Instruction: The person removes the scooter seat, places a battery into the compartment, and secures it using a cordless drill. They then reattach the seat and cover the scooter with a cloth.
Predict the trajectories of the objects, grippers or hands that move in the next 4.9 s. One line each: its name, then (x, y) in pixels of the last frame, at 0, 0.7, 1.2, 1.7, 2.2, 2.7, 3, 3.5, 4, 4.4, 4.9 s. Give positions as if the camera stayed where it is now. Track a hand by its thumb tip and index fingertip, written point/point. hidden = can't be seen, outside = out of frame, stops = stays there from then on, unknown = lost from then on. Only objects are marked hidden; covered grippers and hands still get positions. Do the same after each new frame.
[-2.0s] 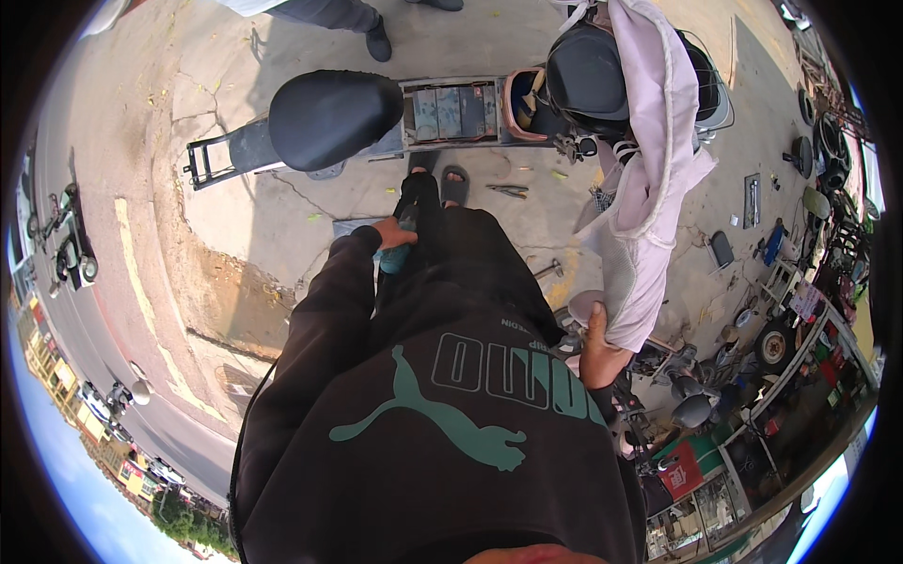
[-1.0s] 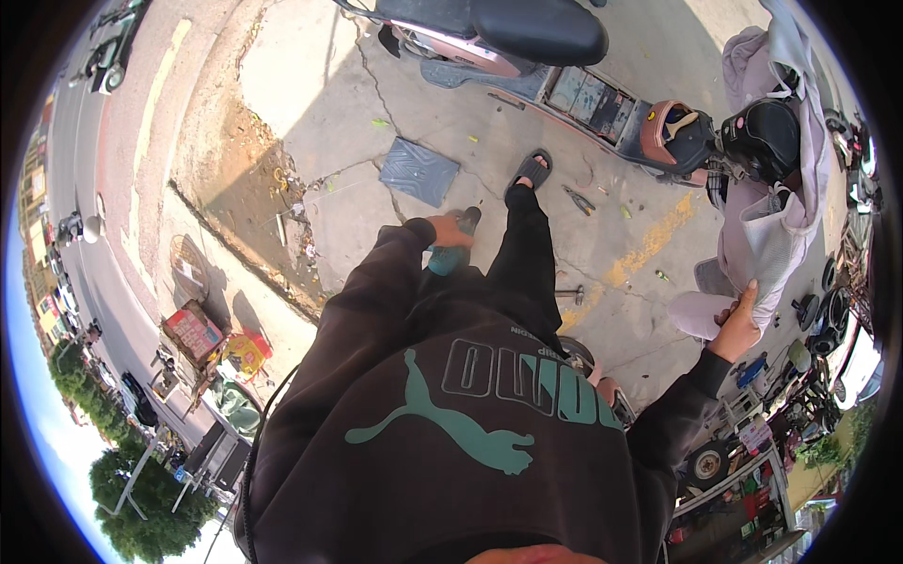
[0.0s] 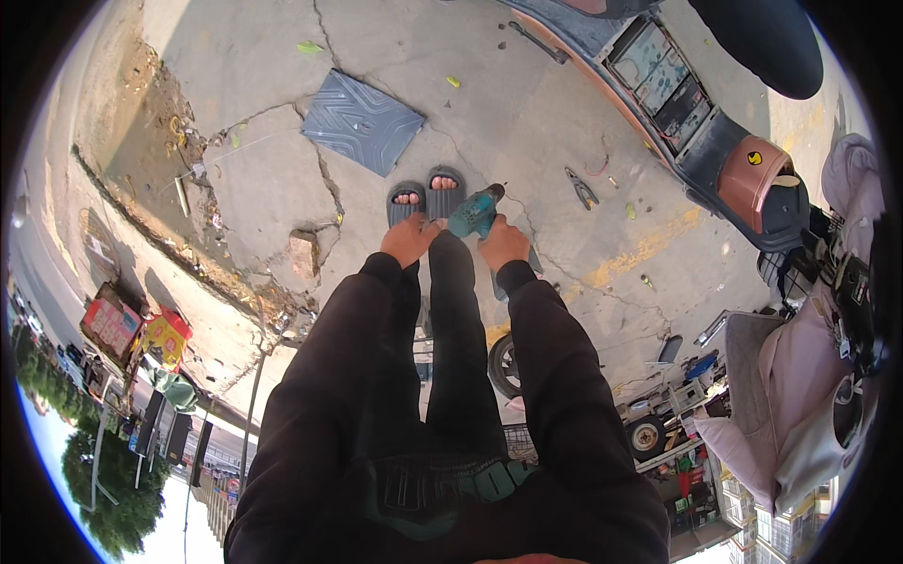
teal cordless drill: (476, 214) (516, 188) stops
pink electric scooter with black seat and quilted cover: (656, 78) (656, 78) (656, 78) (656, 78) (656, 78) (656, 78) (656, 78) (656, 78) (660, 55) (663, 64) (653, 59)
left hand: (436, 239)/(430, 216) (405, 247)/(402, 235) (57, 226)/(162, 187) unknown
right hand: (483, 239)/(499, 225) (485, 224)/(471, 233) (121, 296)/(83, 185) unknown

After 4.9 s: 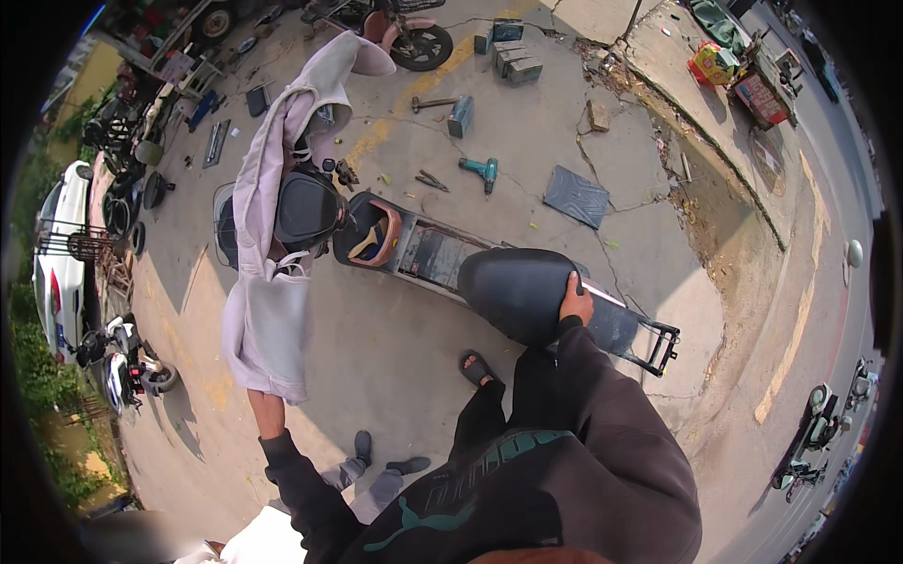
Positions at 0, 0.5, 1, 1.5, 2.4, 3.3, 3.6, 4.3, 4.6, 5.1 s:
pink electric scooter with black seat and quilted cover: (463, 268) (459, 265) (458, 269) (447, 263) (405, 249) (396, 235) (394, 238) (396, 235) (401, 238) (406, 248)
left hand: (280, 365)/(264, 346) (291, 381)/(268, 361) (298, 357)/(283, 353) (269, 351)/(241, 339) (239, 328)/(226, 320) (219, 295)/(211, 285) (219, 295)/(212, 287) (218, 289)/(211, 285) (216, 305)/(204, 295) (215, 320)/(202, 317)
right hand: (574, 271)/(585, 284) (572, 273)/(584, 284) (561, 287)/(560, 288) (541, 280)/(546, 286) (495, 256)/(517, 268) (473, 269)/(511, 265) (473, 269)/(511, 265) (479, 264)/(517, 267) (489, 266)/(520, 274) (498, 280)/(527, 289)

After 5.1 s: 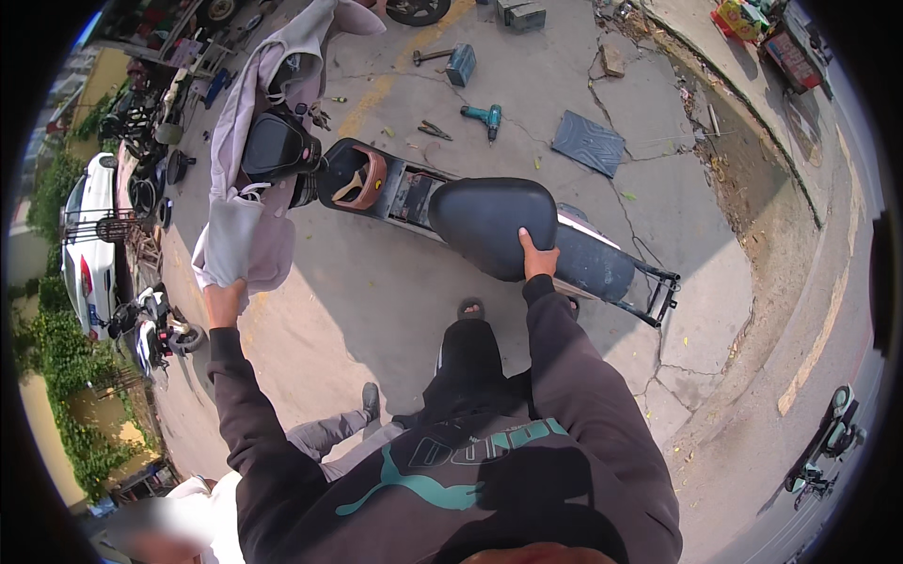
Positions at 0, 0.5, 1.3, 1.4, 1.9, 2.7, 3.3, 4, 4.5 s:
pink electric scooter with black seat and quilted cover: (435, 204) (426, 202) (423, 203) (424, 202) (429, 197) (493, 298) (505, 307) (448, 240) (354, 249)
left hand: (244, 279)/(231, 278) (218, 276)/(204, 276) (206, 266)/(198, 268) (196, 267)/(190, 272) (195, 289)/(191, 277) (320, 461)/(294, 443) (333, 468)/(305, 455) (286, 411)/(268, 405) (268, 380)/(260, 377)
right hand: (525, 234)/(554, 245) (523, 236)/(549, 249) (532, 237)/(556, 245) (530, 243)/(554, 249) (556, 271)/(571, 265) (648, 288)/(644, 302) (656, 294)/(658, 308) (578, 272)/(589, 289) (474, 240)/(499, 256)

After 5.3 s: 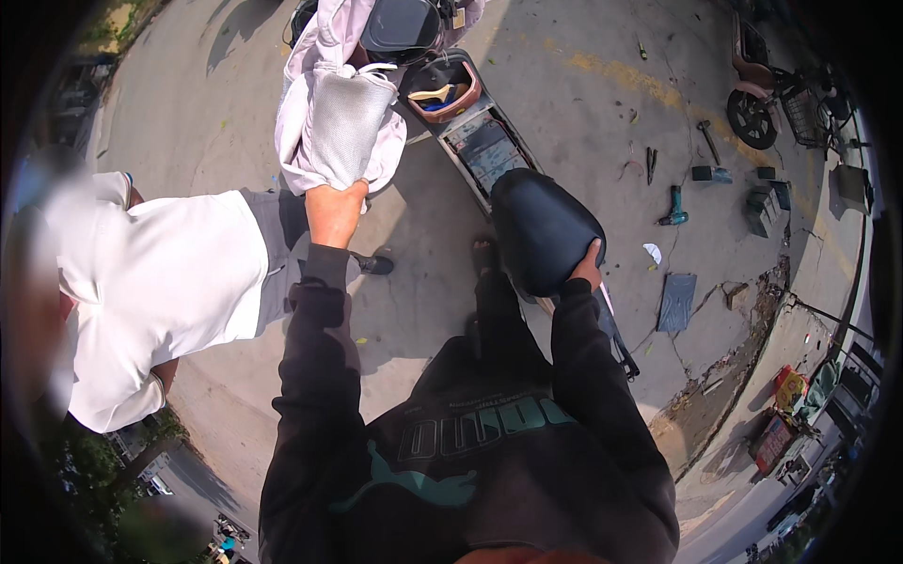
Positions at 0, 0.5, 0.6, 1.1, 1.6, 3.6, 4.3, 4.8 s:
pink electric scooter with black seat and quilted cover: (501, 180) (489, 141) (488, 135) (457, 124) (432, 103) (397, 66) (406, 83) (431, 91)
left hand: (366, 181)/(344, 167) (334, 158)/(319, 155) (341, 152)/(326, 149) (323, 153)/(318, 153) (287, 132)/(286, 123) (302, 152)/(274, 145) (302, 149)/(277, 132) (315, 173)/(285, 159)
right hand: (595, 239)/(587, 264) (553, 193)/(559, 221) (554, 187)/(559, 214) (557, 179)/(559, 202) (556, 181)/(562, 213) outside outside outside

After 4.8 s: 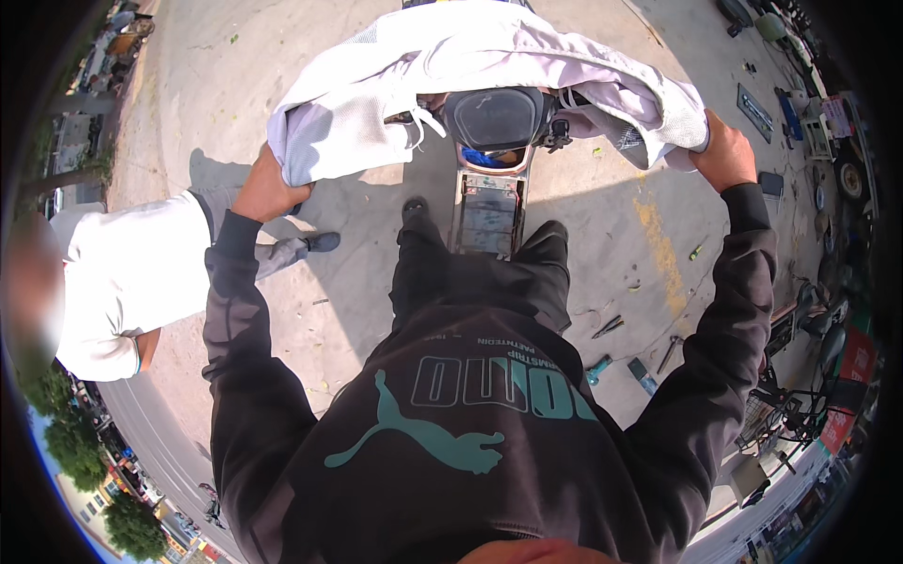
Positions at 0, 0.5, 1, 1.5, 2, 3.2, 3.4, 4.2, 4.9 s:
pink electric scooter with black seat and quilted cover: (488, 226) (484, 272) (500, 307) (499, 314) (491, 320) (481, 296) (479, 279) (472, 260) (477, 237)
left hand: (306, 182)/(293, 130) (325, 226)/(318, 165) (327, 247)/(303, 194) (321, 242)/(304, 178) (316, 254)/(299, 197) (322, 244)/(307, 231) (317, 232)/(306, 218) (325, 188)/(314, 177) (330, 133)/(317, 116)
right hand: (696, 146)/(699, 118) (716, 212)/(726, 181) (705, 246)/(709, 217) (705, 245)/(721, 222) (703, 264)/(718, 239) (629, 359)/(663, 345) (618, 365)/(640, 356) (595, 369)/(611, 368) (514, 392)/(535, 391)

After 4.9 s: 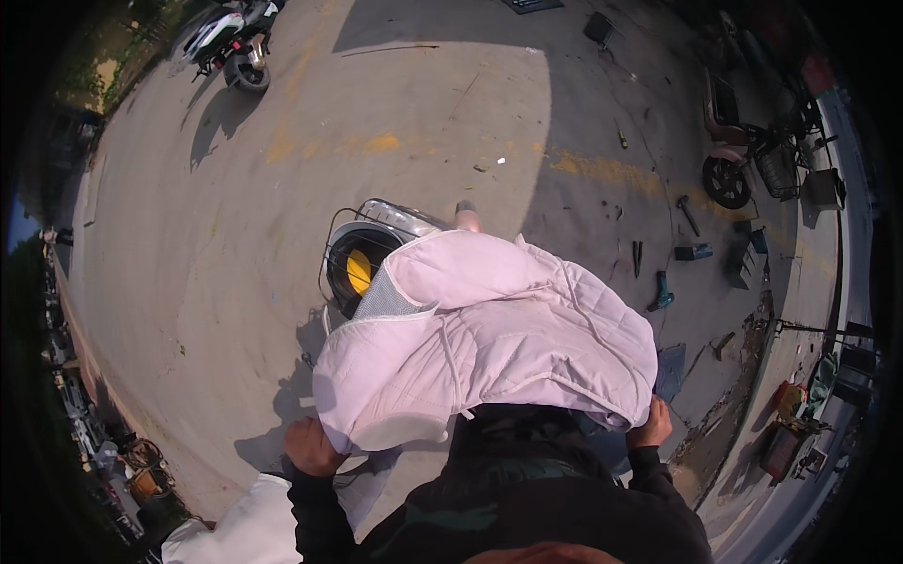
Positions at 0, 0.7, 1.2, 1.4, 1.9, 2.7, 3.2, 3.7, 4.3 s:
pink electric scooter with black seat and quilted cover: (508, 381) (520, 325) (578, 193) (573, 159) (587, 132) (588, 110) (621, 124) (622, 143) (626, 122)
left hand: (349, 432)/(330, 434) (312, 209)/(311, 195) outside outside outside outside outside outside outside
right hand: (637, 413)/(649, 397) (591, 375)/(607, 365) (685, 194)/(714, 200) (635, 201)/(683, 211) (471, 366)/(480, 386) (572, 364)/(551, 368) (579, 374)/(563, 347) (559, 345)/(547, 331) (571, 364)/(560, 352)

